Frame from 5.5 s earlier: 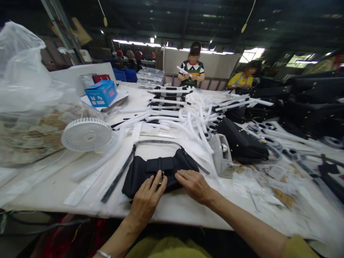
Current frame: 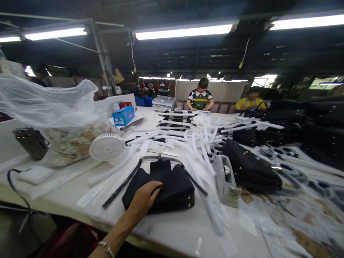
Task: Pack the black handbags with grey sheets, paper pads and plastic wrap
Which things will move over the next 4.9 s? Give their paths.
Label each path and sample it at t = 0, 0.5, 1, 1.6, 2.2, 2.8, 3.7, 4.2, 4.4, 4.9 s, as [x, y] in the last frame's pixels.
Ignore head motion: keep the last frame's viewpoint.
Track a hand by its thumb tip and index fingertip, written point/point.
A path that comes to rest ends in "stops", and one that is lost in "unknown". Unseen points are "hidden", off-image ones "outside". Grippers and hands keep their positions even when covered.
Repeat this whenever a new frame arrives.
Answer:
black handbag with gold clasp: [160, 188] [159, 187] [152, 188] stops
thin grey sheet: hidden hidden hidden [163, 171] [158, 180] [155, 182] [155, 183] [156, 185] [156, 187] [156, 185]
left hand: [158, 189]/[163, 185] [157, 188]/[162, 183] [144, 175]/[148, 170] [137, 172]/[131, 165] [141, 176]/[138, 164] [134, 178]/[138, 169] [145, 198]/[155, 196] [151, 203]/[152, 198] [153, 214]/[153, 196] [154, 213]/[158, 195]

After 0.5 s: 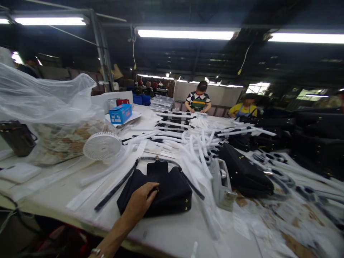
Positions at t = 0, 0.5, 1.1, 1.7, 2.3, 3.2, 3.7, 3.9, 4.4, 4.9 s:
black handbag with gold clasp: [157, 190] [150, 190] stops
thin grey sheet: hidden hidden [161, 174] [155, 182] [153, 185] [153, 186] stops
left hand: [155, 191]/[159, 185] [142, 177]/[146, 172] [134, 173]/[128, 166] [138, 178]/[135, 165] [130, 180]/[135, 170] [143, 202]/[153, 199] [149, 207]/[149, 201] [149, 218]/[150, 199] [150, 217]/[154, 198] [149, 219]/[156, 193]

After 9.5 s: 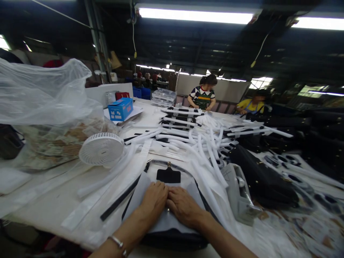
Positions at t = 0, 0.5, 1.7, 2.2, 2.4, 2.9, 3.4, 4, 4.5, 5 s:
black handbag with gold clasp: [169, 208] [169, 208] [167, 209] [168, 209] [167, 208] [168, 210] [167, 209] [165, 210] [165, 210] [162, 213]
thin grey sheet: [168, 205] [168, 205] [166, 205] [168, 204] [168, 202] [168, 206] [167, 206] [168, 206] [166, 206] [168, 216]
left hand: [163, 193]/[166, 192] [166, 195]/[164, 185] [159, 183]/[159, 182] [162, 186]/[158, 186] [163, 182]/[158, 185] [164, 186]/[165, 188] [171, 194]/[168, 191] [173, 198]/[173, 197] [175, 201]/[173, 199] [174, 201]/[174, 196]
right hand: [166, 200]/[161, 196] [169, 195]/[173, 186] [171, 185]/[176, 192] [173, 184]/[177, 191] [174, 183]/[177, 190] [176, 185]/[178, 187] [177, 185]/[178, 178] [172, 171]/[172, 170] [169, 165]/[172, 165] [171, 174]/[171, 174]

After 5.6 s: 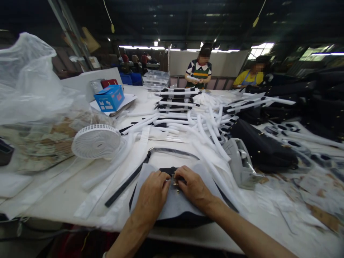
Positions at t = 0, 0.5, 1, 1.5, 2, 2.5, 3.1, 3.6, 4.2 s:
left hand: [166, 179]/[169, 181] [168, 176]/[170, 187] [169, 178]/[167, 184] [167, 180]/[168, 185] [165, 174]/[166, 184] [169, 175]/[165, 187] stops
right hand: [181, 181]/[175, 181] [181, 183]/[176, 183] [178, 184]/[173, 184] [178, 185]/[172, 183] [179, 182]/[172, 179] [174, 189]/[165, 187] [175, 188]/[172, 194] [173, 191]/[172, 196] [176, 188]/[175, 195]

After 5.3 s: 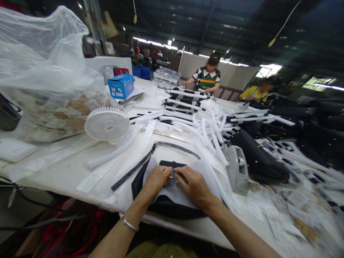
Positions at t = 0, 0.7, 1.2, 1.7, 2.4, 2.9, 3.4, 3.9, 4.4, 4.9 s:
left hand: [172, 167]/[167, 179] [171, 168]/[166, 178] [171, 169]/[166, 178] [171, 167]/[168, 180] [173, 171]/[170, 178] [173, 169]/[171, 175] stops
right hand: [178, 175]/[174, 173] [175, 177]/[176, 184] [177, 175]/[176, 181] [177, 173]/[175, 175] [173, 176]/[178, 169] [175, 181]/[175, 168] stops

